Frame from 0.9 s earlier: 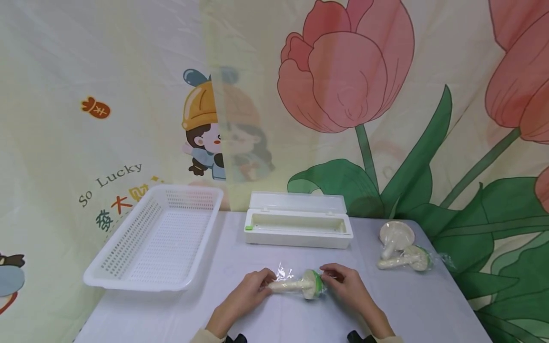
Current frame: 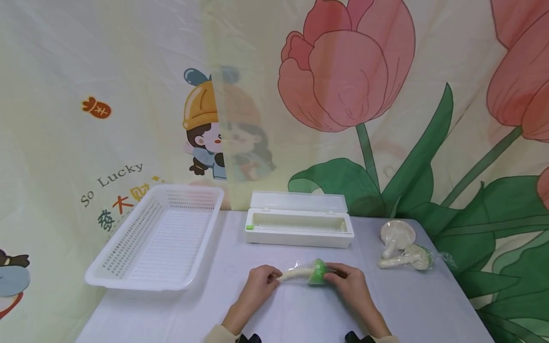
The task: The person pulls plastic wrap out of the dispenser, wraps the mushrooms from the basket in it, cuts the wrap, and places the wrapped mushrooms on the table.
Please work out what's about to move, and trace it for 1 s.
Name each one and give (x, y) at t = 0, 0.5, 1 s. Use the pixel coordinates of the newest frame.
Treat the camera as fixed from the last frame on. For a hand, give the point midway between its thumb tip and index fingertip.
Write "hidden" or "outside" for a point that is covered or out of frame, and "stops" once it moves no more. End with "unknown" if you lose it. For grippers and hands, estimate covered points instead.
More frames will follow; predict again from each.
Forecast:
green-capped mushroom in plastic wrap: (308, 272) (347, 274) (394, 282)
left hand: (279, 282) (317, 279) (358, 280)
right hand: (323, 271) (366, 271) (415, 279)

